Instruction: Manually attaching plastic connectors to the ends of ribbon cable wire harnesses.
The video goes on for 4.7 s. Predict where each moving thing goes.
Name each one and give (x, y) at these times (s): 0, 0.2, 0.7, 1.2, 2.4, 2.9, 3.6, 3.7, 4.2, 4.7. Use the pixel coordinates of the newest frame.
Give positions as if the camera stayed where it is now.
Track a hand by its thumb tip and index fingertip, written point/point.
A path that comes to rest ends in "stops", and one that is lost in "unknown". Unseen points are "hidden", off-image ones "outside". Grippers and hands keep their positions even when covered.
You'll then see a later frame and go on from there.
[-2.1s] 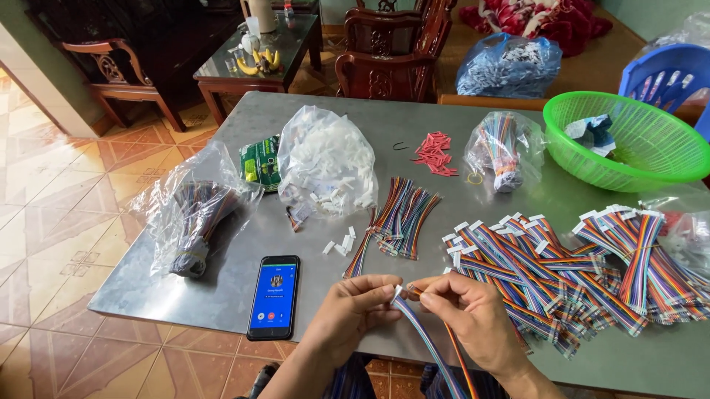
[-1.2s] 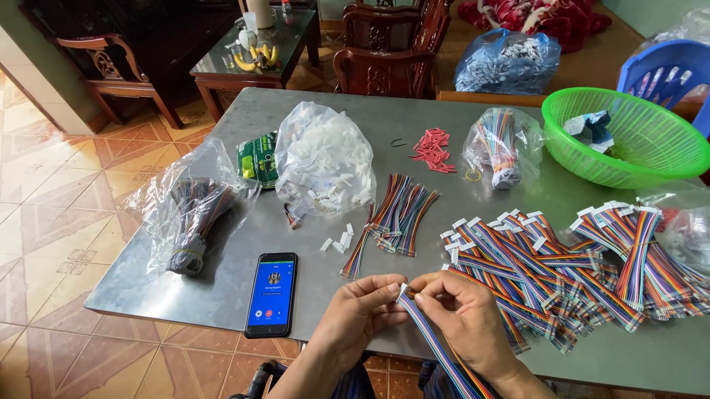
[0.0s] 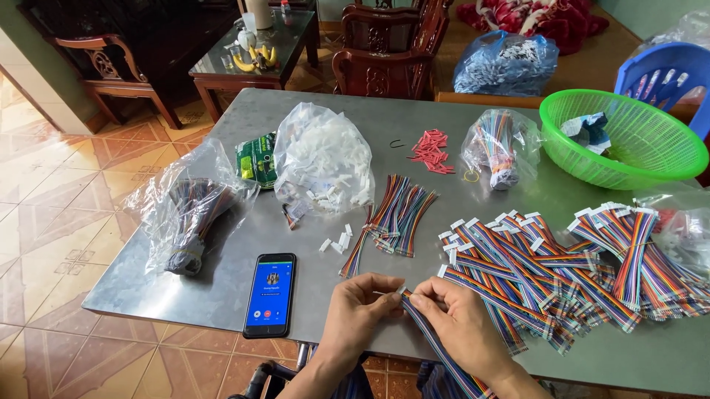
rainbow ribbon cable with white connectors: (444, 352) (440, 356) (441, 358) (444, 361) (439, 359) (477, 299) (461, 291) (461, 291) hidden hidden
rainbow ribbon cable with bare ends: hidden hidden hidden hidden hidden hidden hidden (409, 220) (427, 235) (429, 222)
left hand: (402, 295)/(404, 287) (403, 298)/(405, 289) (397, 293)/(400, 286) (405, 293)/(406, 296) (413, 302)/(413, 317) (366, 277)/(360, 264) (373, 288)/(378, 274) (375, 290)/(381, 272) (369, 267)/(373, 264) (374, 271)/(378, 249)
right hand: (412, 297)/(410, 312) (411, 300)/(413, 314) (405, 301)/(404, 308) (414, 312)/(415, 322) (423, 308)/(432, 327) (450, 261)/(462, 262) (387, 222)/(404, 212) (397, 218)/(406, 213) (413, 264)/(424, 268) (420, 259)/(417, 272)

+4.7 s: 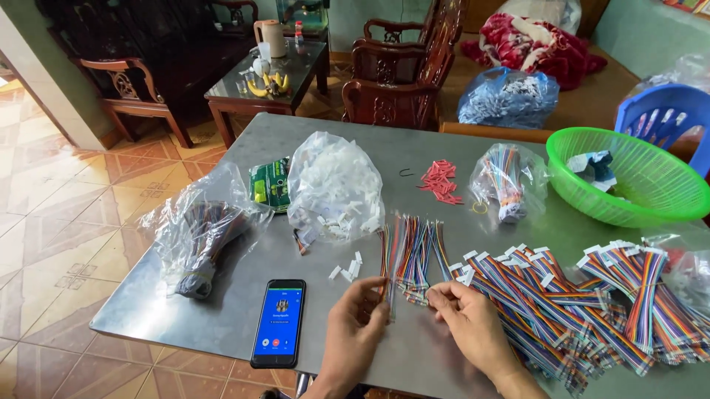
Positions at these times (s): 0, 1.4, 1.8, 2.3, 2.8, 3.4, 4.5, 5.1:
rainbow ribbon cable with split orange strands: (399, 253) (396, 263) (389, 261) (416, 278) (420, 278) (438, 292) (459, 342) (435, 379)
left hand: (385, 304)/(388, 280) (398, 310)/(392, 315) (394, 308)/(389, 309) (413, 321)/(408, 332) (412, 324)/(407, 335) (419, 333)/(420, 340) unknown
right hand: (430, 292)/(426, 305) (430, 307)/(440, 279) (463, 313)/(446, 286) (412, 320)/(413, 326) (413, 319)/(414, 327) (412, 322)/(416, 329) (447, 295)/(454, 304) (404, 337)/(412, 353)

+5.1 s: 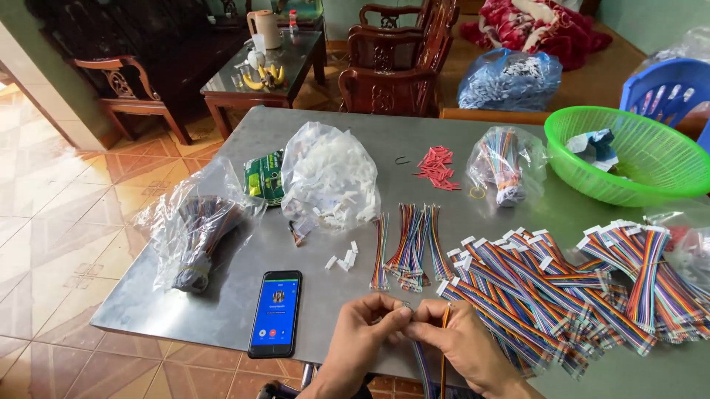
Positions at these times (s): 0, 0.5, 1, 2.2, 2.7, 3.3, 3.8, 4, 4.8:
rainbow ribbon cable with split orange strands: (432, 364) (440, 378) (448, 354) (446, 328) (445, 333) (449, 338) stops
small white plastic connector: hidden hidden hidden (395, 290) (398, 294) (400, 300) stops
left hand: (409, 311)/(404, 318) (415, 317)/(405, 328) (386, 290)/(376, 274) (392, 289)/(396, 281) (395, 293)/(402, 283) (397, 297)/(404, 287) (400, 307)/(407, 289) stops
right hand: (400, 324)/(409, 339) (403, 333)/(414, 344) (413, 309)/(412, 321) (410, 307)/(405, 317) (410, 307)/(406, 317) (414, 309)/(425, 326) (420, 311)/(431, 329) (418, 314)/(428, 330) (412, 314)/(419, 329)

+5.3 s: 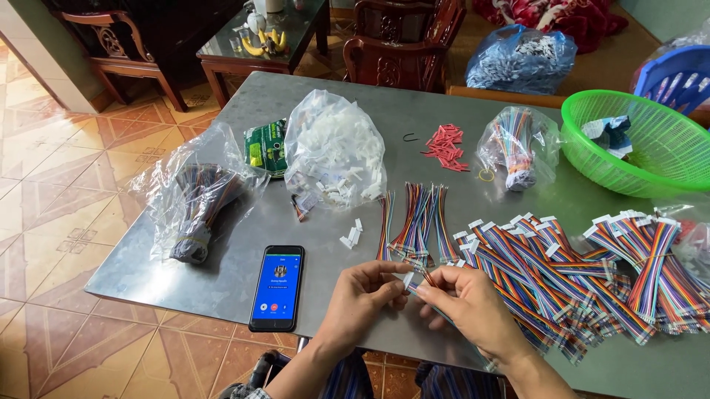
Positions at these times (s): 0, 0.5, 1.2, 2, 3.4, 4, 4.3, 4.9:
rainbow ribbon cable with split orange strands: (455, 324) (455, 323) (451, 319) (442, 321) (474, 295) (426, 245) (423, 247) (453, 289)
small white plastic connector: (408, 280) (408, 281) (411, 279) (413, 281) (496, 235) (433, 186) (426, 190) hidden
left hand: (401, 283)/(413, 271) (403, 285)/(414, 273) (402, 279)/(411, 277) (407, 276)/(399, 297) (464, 346)/(454, 330) (418, 299)/(412, 308) (424, 299)/(406, 313) (430, 314)/(442, 305)
right hand: (417, 289)/(418, 299) (417, 287)/(417, 299) (414, 291)/(414, 303) (413, 291)/(408, 304) (488, 248)/(476, 249) (418, 289)/(420, 292) (417, 289)/(420, 293) (459, 257)/(458, 260)

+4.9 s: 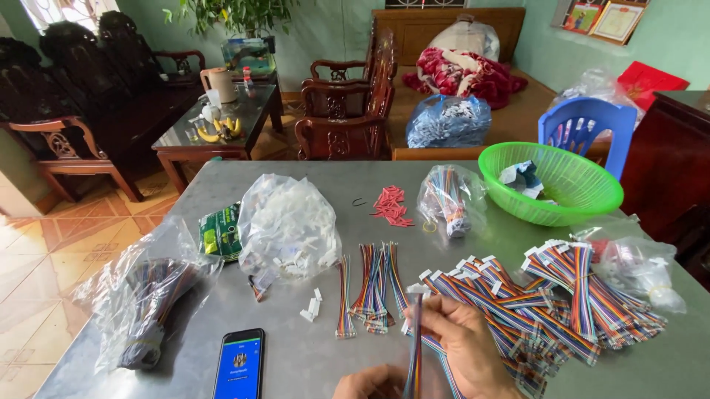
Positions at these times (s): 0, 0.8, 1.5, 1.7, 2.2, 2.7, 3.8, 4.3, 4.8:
rainbow ribbon cable with split orange strands: (416, 346) outside (420, 393) (411, 398) outside outside (412, 395) stops
left hand: (399, 376)/(411, 364) (373, 352)/(366, 361) (374, 352)/(380, 342) (369, 345)/(372, 340) (367, 344)/(372, 343) (367, 344)/(375, 344) (373, 353)/(375, 339) stops
right hand: (414, 312)/(415, 315) (374, 370)/(391, 382) (398, 337)/(398, 346) (393, 342)/(392, 354) (385, 360)/(387, 372) (384, 357)/(387, 369) stops

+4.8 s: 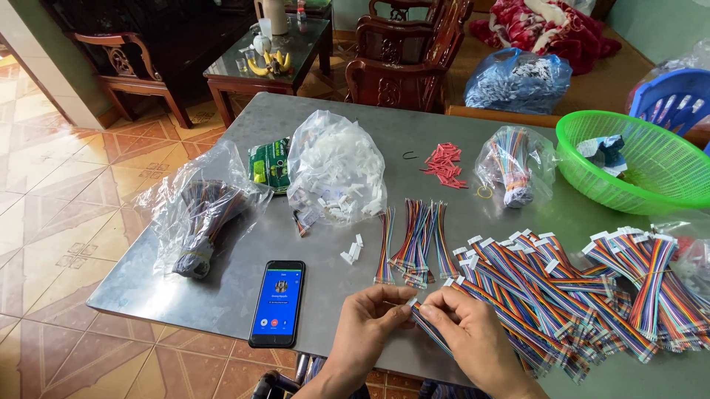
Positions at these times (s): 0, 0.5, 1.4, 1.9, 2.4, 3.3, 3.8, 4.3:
rainbow ribbon cable with split orange strands: (449, 347) (450, 343) (445, 352) (443, 348) (492, 319) (479, 318) hidden hidden
rainbow ribbon cable with bare ends: (442, 241) (442, 241) (442, 241) (442, 241) (442, 241) (441, 204) (432, 273) (427, 271)
left hand: (411, 306)/(416, 294) (415, 301)/(418, 294) (401, 284)/(397, 315) (401, 284)/(399, 312) (396, 287)/(409, 294) (398, 294)/(401, 298) (420, 319)/(416, 322) (420, 316)/(413, 325)
right hand: (424, 308)/(427, 322) (425, 306)/(427, 320) (416, 311)/(424, 329) (411, 311)/(424, 327) (474, 265)/(488, 283) (448, 208)/(448, 199) (433, 287)/(444, 283) (414, 314)/(413, 319)

